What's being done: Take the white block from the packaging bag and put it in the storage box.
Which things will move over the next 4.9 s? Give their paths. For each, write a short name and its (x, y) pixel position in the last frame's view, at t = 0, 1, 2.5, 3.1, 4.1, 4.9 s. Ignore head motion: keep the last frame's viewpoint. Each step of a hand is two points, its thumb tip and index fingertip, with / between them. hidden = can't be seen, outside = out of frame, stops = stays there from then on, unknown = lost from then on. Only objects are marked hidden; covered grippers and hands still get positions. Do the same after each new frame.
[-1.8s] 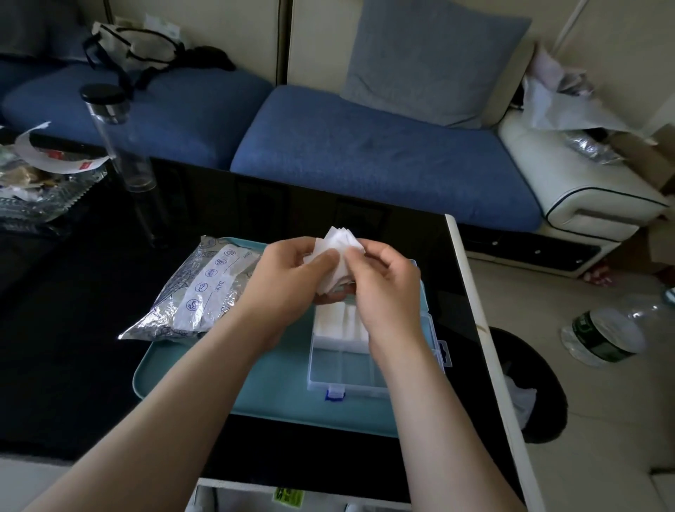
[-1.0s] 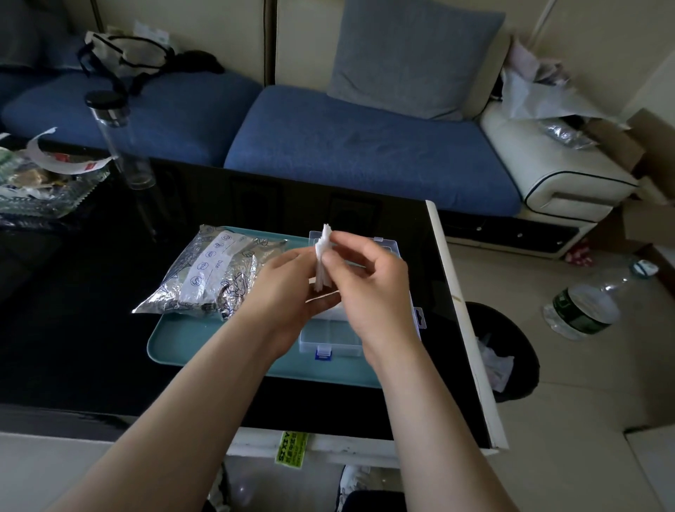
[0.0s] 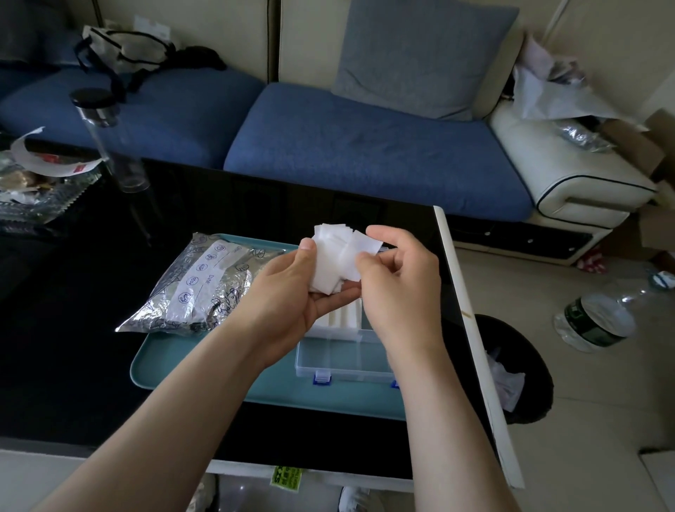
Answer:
stack of white cotton pads: (340, 257) (336, 253) (331, 258) (333, 259) (337, 252) (331, 274)
left hand: (309, 239)/(347, 255) (320, 242)/(350, 259) (305, 233)/(322, 251) (322, 237)/(337, 250) (307, 250)/(326, 256) (325, 253)/(349, 266)
right hand: (368, 259)/(365, 226) (332, 250)/(342, 243) (353, 255)/(346, 242) (345, 254)/(345, 230) (358, 257)/(353, 245) (316, 294)/(328, 246)

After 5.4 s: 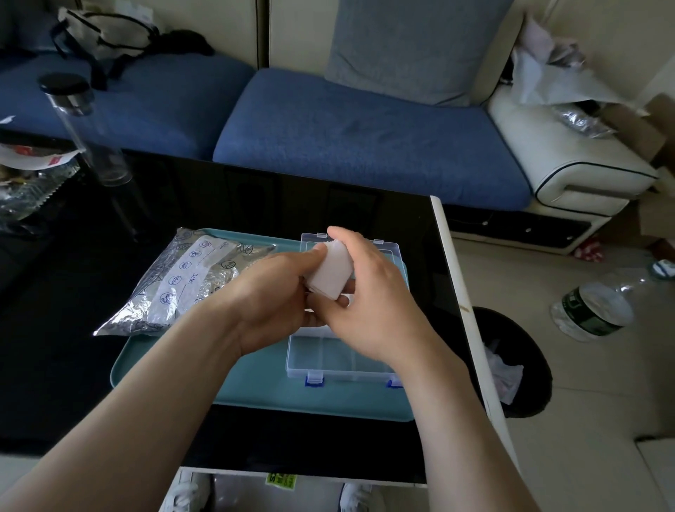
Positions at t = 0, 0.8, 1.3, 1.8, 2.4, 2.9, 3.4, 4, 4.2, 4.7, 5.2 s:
stack of white cotton pads: (330, 269) (342, 281) (383, 272) (338, 304) (337, 305) (341, 304) (314, 300) (325, 303) (329, 304) (338, 307) (338, 307)
left hand: (326, 248)/(351, 265) (345, 257)/(364, 286) (315, 273)/(319, 271) (303, 319)/(314, 304) (306, 321)/(322, 297) (299, 321)/(322, 301) (274, 306)/(290, 296) (273, 312)/(289, 307) (258, 279)/(262, 260) (222, 293)/(211, 274) (220, 288)/(212, 272)
right hand: (309, 295)/(330, 227) (349, 262)/(343, 255) (390, 272)/(386, 246) (340, 301)/(345, 290) (330, 299)/(349, 288) (348, 295)/(357, 297) (309, 290)/(318, 298) (304, 293)/(309, 297) (309, 283)/(300, 288) (248, 302)/(248, 295) (243, 310)/(242, 309)

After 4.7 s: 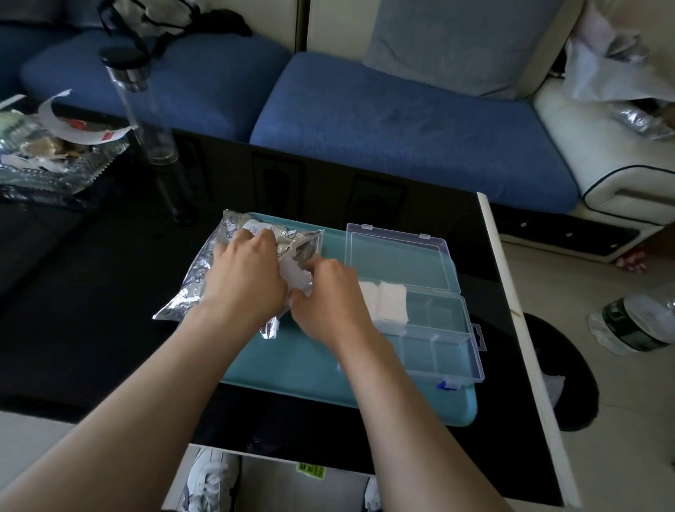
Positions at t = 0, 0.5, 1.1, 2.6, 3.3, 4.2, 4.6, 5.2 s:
stack of white cotton pads: hidden hidden hidden hidden (318, 264) (409, 223) (412, 252) (412, 248)
silver foil packaging bag: (234, 269) (234, 274) (235, 278) (237, 281) (252, 277) (259, 278) stops
left hand: (277, 280)/(266, 260) (274, 275)/(265, 258) (280, 270)/(268, 258) (251, 261)/(267, 240) (317, 259)/(306, 242) (360, 223)/(375, 231) (380, 250)/(401, 257) (368, 247)/(385, 248)
right hand: (302, 291)/(301, 284) (295, 299)/(294, 297) (284, 288)/(288, 283) (292, 272)/(284, 255) (331, 251)/(321, 246) (455, 235)/(451, 210) (436, 261)/(427, 251) (453, 243)/(443, 236)

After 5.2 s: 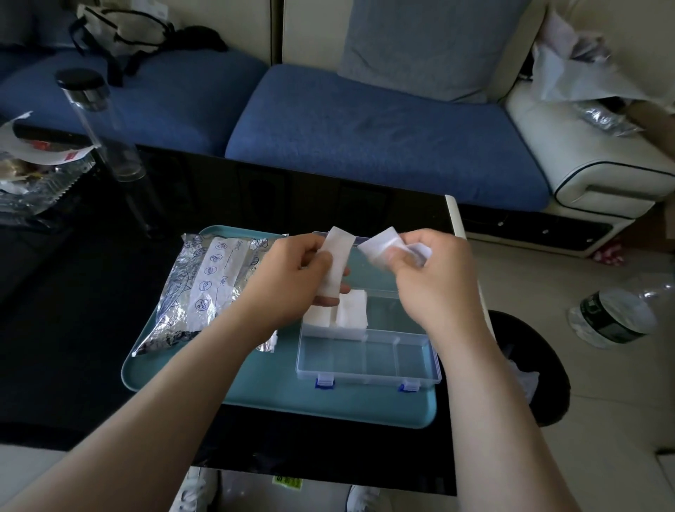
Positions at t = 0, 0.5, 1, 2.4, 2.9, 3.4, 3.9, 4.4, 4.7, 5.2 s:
stack of white cotton pads: (361, 253) (344, 276) (338, 272) (351, 258) (359, 251) (359, 244) (346, 242) (335, 247) (342, 248) (338, 253)
left hand: (319, 255)/(337, 255) (319, 260)/(350, 265) (321, 251)/(330, 270) (328, 257)/(345, 261) (325, 254)/(344, 252) (340, 254)/(360, 246) (324, 244)/(349, 244) (319, 229)/(346, 239) (327, 230)/(352, 242) (329, 232)/(343, 247)
right hand: (399, 247)/(390, 240) (344, 277)/(342, 241) (343, 278)/(347, 274) (380, 251)/(376, 218) (372, 239)/(386, 224) (365, 234)/(380, 226) (371, 225)/(349, 243) (341, 242)/(349, 235) (345, 240)/(364, 236) (350, 240)/(360, 232)

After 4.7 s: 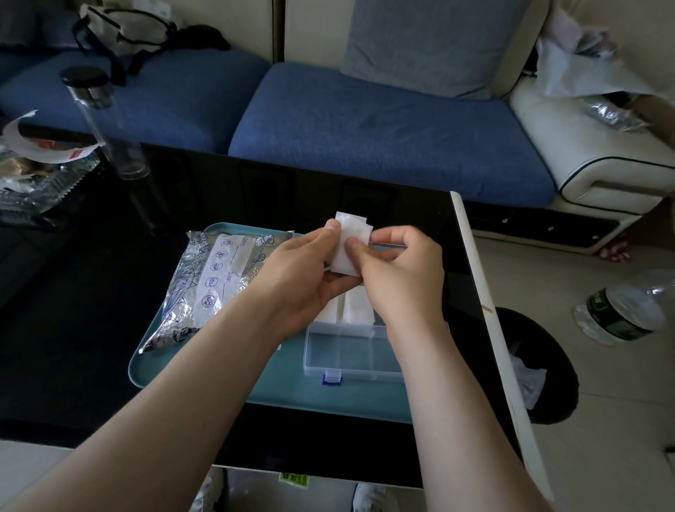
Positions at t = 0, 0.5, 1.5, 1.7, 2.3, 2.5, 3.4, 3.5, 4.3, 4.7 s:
stack of white cotton pads: (350, 243) (346, 247) (381, 252) (403, 277) (387, 310) (386, 313) hidden hidden (376, 318) (376, 318)
left hand: (334, 225)/(359, 237) (336, 227)/(350, 242) (349, 268)/(364, 278) (344, 302)/(358, 299) (343, 317)/(362, 291) (334, 318)/(373, 287) (316, 282)/(333, 266) (302, 279)/(294, 252) (223, 277)/(227, 266) (229, 269)/(228, 248)
right hand: (352, 235)/(371, 231) (357, 235)/(367, 227) (395, 243)/(379, 229) (414, 267)/(401, 253) (388, 301)/(397, 289) (387, 301)/(399, 292) (383, 284)/(369, 271) (363, 279)/(347, 267) (253, 295)/(266, 259) (261, 264)/(260, 274)

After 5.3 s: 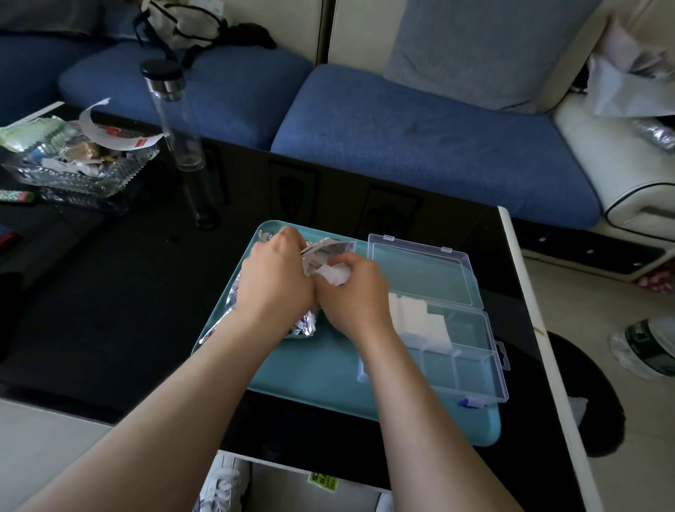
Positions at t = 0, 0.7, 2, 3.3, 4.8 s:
stack of white cotton pads: (333, 273) (364, 263) (403, 245) (399, 250) (384, 266)
left hand: (299, 266)/(299, 249) (309, 275)/(329, 258) (365, 241)/(371, 248) (362, 271)/(376, 255) (376, 261)/(395, 266)
right hand: (319, 277)/(327, 261) (374, 270)/(373, 244) (416, 243)/(423, 222) (451, 232)/(453, 219) (356, 294)/(380, 225)

